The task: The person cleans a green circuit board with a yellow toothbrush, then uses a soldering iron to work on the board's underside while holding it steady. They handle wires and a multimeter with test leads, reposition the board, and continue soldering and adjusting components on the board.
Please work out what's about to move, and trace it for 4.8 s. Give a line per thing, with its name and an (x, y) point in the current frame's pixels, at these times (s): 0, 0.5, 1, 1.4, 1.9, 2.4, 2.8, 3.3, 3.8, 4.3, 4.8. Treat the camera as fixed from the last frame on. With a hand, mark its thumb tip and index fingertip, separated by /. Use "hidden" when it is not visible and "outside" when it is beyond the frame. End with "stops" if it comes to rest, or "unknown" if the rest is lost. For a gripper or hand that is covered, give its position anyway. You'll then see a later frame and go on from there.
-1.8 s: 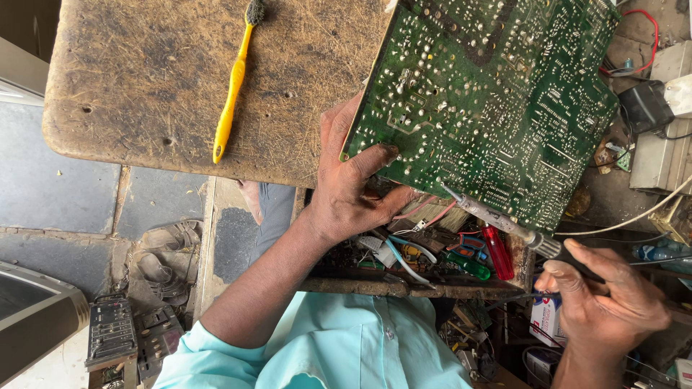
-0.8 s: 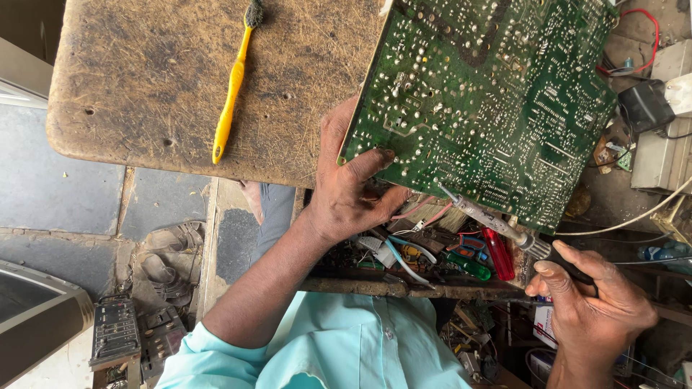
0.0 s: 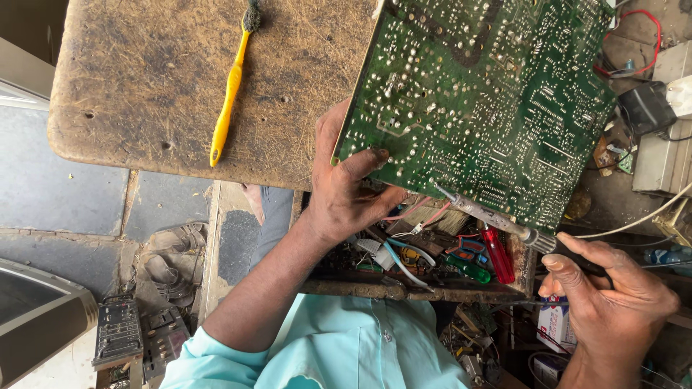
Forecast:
soldering iron: (534, 239) (536, 234) (532, 231) (546, 230) (536, 224) (539, 208) (539, 206) (544, 200) (547, 192) (558, 186) (568, 179)
left hand: (410, 181)/(381, 148) (409, 179)/(383, 151) (406, 181)/(381, 148) (410, 177)/(381, 147) (411, 179)/(380, 148) (415, 192)/(381, 148) (403, 182)/(347, 130) (402, 180)/(331, 122) (405, 178)/(424, 169) (425, 179)/(442, 172) (427, 178)/(445, 167)
right hand: (553, 254)/(568, 237) (557, 251)/(570, 233) (558, 249)/(561, 235) (581, 248)/(575, 238) (568, 240)/(563, 231) (559, 220)/(565, 205) (558, 219)/(564, 203) (563, 215)/(570, 199) (569, 207)/(573, 187) (582, 198)/(585, 179) (594, 192)/(602, 170)

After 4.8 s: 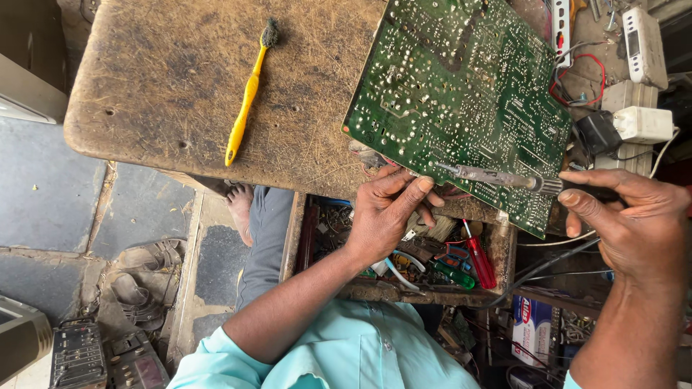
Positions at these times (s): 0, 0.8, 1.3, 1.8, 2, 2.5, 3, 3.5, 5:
soldering iron: (543, 186) (548, 193) (556, 199) (542, 205) (542, 205) (542, 205) (542, 210) (542, 225) (531, 224)
right hand: (564, 196)/(570, 178) (570, 203)/(576, 182) (586, 209)/(580, 202) (576, 212)/(568, 205) (575, 212)/(567, 205) (578, 214)/(569, 207) (572, 219)/(568, 213) (565, 233)/(581, 221) (549, 242)/(565, 215)

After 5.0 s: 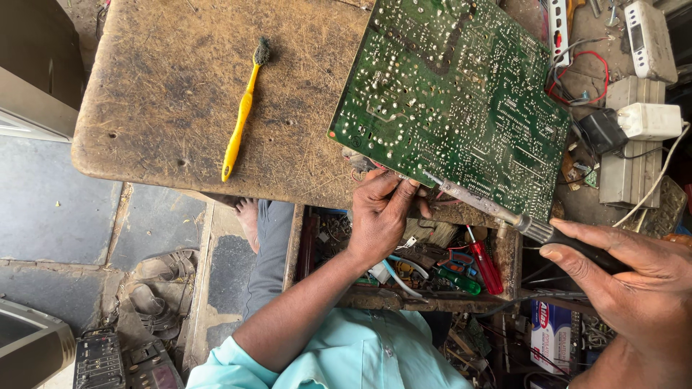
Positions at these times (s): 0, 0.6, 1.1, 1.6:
soldering iron: (530, 227) (534, 225) (603, 240) hidden
left hand: (417, 179)/(430, 178) (419, 180)/(429, 179) (418, 194)/(420, 187) (412, 221)/(410, 208)
right hand: (549, 244)/(564, 216) (565, 240)/(570, 219) (648, 273)/(638, 258) (677, 345)/(681, 336)

